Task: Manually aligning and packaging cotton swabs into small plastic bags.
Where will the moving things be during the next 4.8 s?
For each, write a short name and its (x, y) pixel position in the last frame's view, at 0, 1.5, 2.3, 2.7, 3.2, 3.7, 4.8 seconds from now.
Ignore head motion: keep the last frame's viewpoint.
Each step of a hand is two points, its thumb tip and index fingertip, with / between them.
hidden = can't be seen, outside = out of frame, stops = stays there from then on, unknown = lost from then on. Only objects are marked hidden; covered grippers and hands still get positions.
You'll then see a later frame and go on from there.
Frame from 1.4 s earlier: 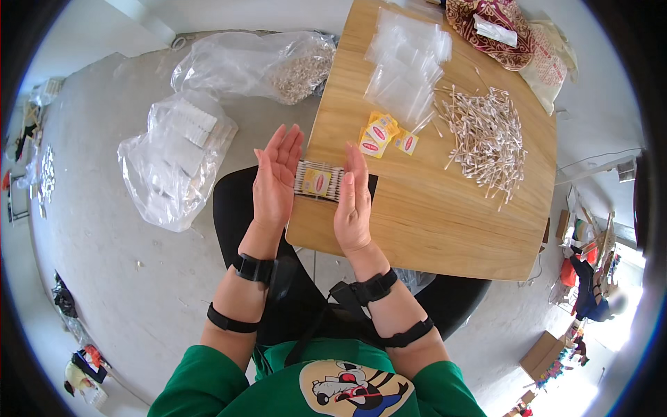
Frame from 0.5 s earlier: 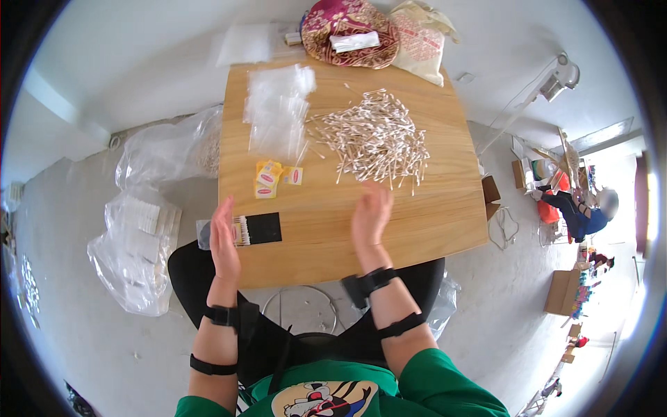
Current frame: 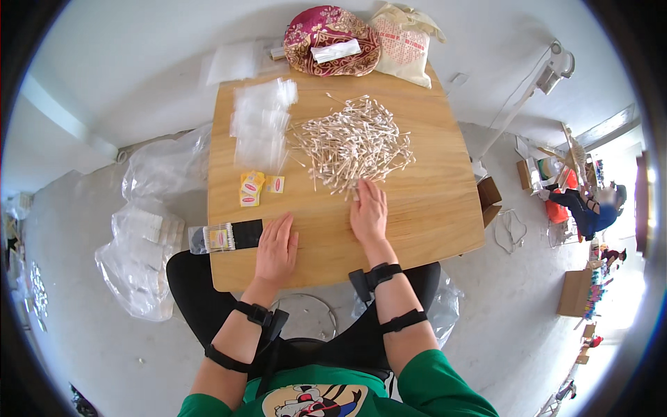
bunch of wooden cotton swabs: hidden (320, 232) (318, 238) (317, 238) (320, 239) (315, 245) (312, 246)
left hand: (294, 234)/(291, 215) (299, 237)/(294, 233) (297, 240)/(295, 239) (297, 242)/(297, 237) (301, 243)/(305, 234) stops
right hand: (360, 199)/(362, 179) (348, 231)/(346, 223) (344, 238)/(343, 236) (340, 219)/(339, 217) (342, 237)/(339, 232) (361, 231)/(362, 230) (336, 216)/(338, 214)

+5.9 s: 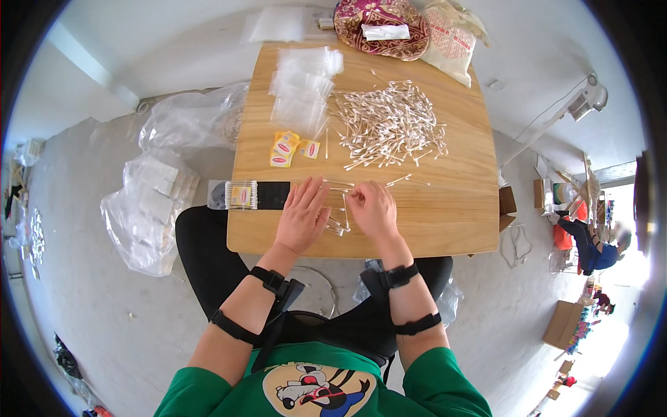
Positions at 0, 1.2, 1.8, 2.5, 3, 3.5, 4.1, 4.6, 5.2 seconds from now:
left hand: (327, 208)/(326, 187) (322, 201)/(321, 199) (321, 204)/(320, 200) (311, 191)/(316, 185) (308, 179)/(320, 172) (306, 180)/(325, 172) (309, 191)/(324, 186) (307, 197)/(321, 186) (334, 223)/(327, 188)
right hand: (351, 197)/(356, 195) (355, 191)/(357, 191) (374, 188)/(372, 185) (405, 190)/(405, 186) (356, 196)/(348, 191) (353, 192)/(344, 183) (362, 197)/(347, 186) (349, 200)/(342, 186) (364, 194)/(351, 182)

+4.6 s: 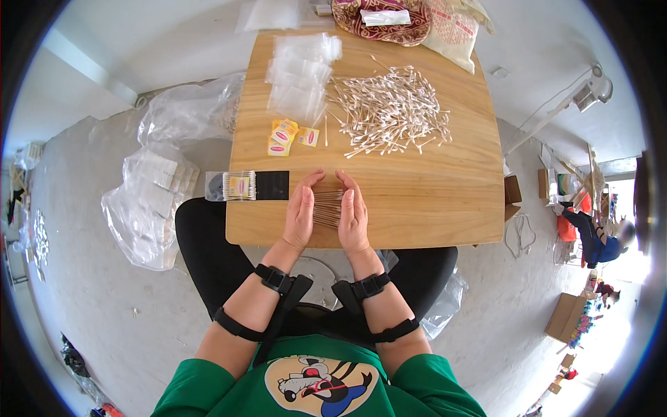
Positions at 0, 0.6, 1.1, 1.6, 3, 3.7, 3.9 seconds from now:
bunch of wooden cotton swabs: (327, 208) (331, 204) (330, 204) (332, 203) (331, 193) stops
left hand: (305, 187)/(321, 175) (335, 212)/(327, 177) (317, 191)/(316, 167) (334, 213)/(331, 183) (332, 207)/(327, 179) stops
right hand: (349, 189)/(341, 174) (364, 183)/(351, 171) (357, 184)/(347, 170) (376, 192)/(370, 180) (329, 208)/(339, 180) (357, 213)/(349, 207) (357, 215)/(347, 211)

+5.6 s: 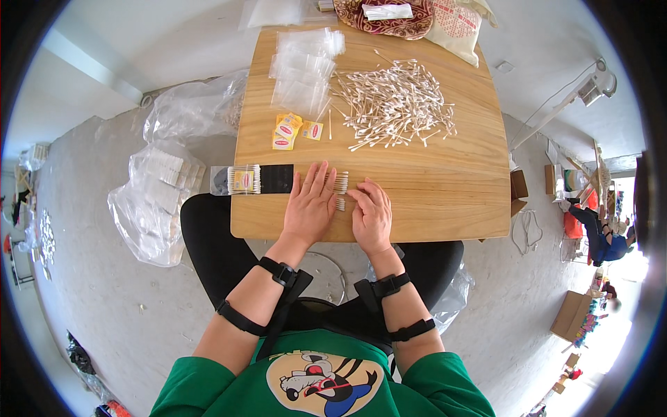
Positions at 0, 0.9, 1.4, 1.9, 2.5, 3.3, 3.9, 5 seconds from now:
bunch of wooden cotton swabs: (340, 190) (340, 191) (340, 192) hidden hidden (330, 192) (328, 192) (298, 183)
small bunch of wooden cotton swabs: hidden hidden (343, 177) (348, 148) stops
right hand: (359, 206)/(351, 194) (356, 202)/(351, 187) (354, 200)/(350, 185) (366, 167)/(361, 157) (340, 205)/(343, 176) (340, 207)/(346, 177) (339, 207)/(345, 177) (313, 196)/(315, 166)

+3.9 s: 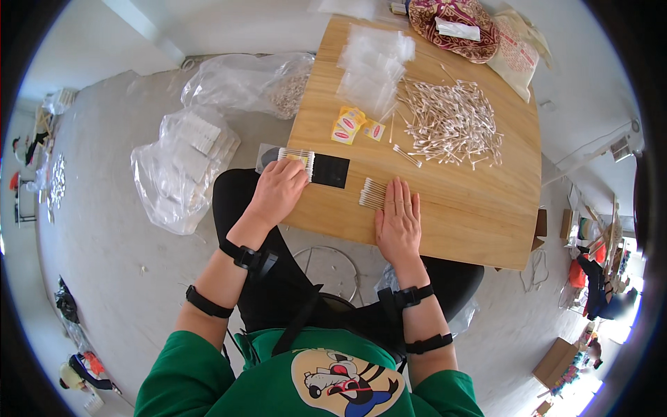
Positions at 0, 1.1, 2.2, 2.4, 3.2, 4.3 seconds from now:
bunch of wooden cotton swabs: (374, 194) (347, 179) (319, 170) (323, 171) stops
left hand: (306, 184)/(303, 181) (284, 147)/(280, 127) (283, 149)/(281, 126) (272, 143)/(281, 125) (263, 139)/(284, 123) unknown
right hand: (381, 211)/(393, 182) (358, 195)/(366, 166) (333, 180)/(337, 151) (356, 174)/(358, 151) (352, 196)/(341, 186) (349, 191)/(341, 173)

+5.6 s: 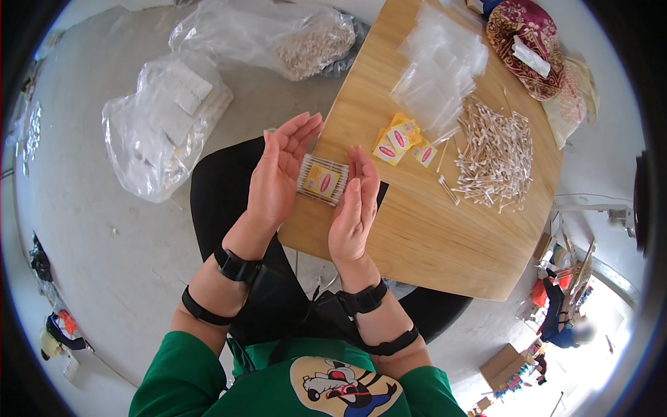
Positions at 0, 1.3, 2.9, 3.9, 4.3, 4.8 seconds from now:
small bunch of wooden cotton swabs: (449, 191) (420, 226) (425, 233) (421, 228) stops
left hand: (264, 129)/(310, 115) (407, 210)/(420, 185) (414, 210)/(403, 207) (405, 205)/(412, 194) (400, 204)/(408, 200) (400, 203)/(406, 201)
right hand: (357, 181)/(361, 150) (446, 215)/(454, 210) (459, 197)/(465, 196) (428, 215)/(428, 212) (430, 216)/(430, 211) (442, 218)/(440, 211)

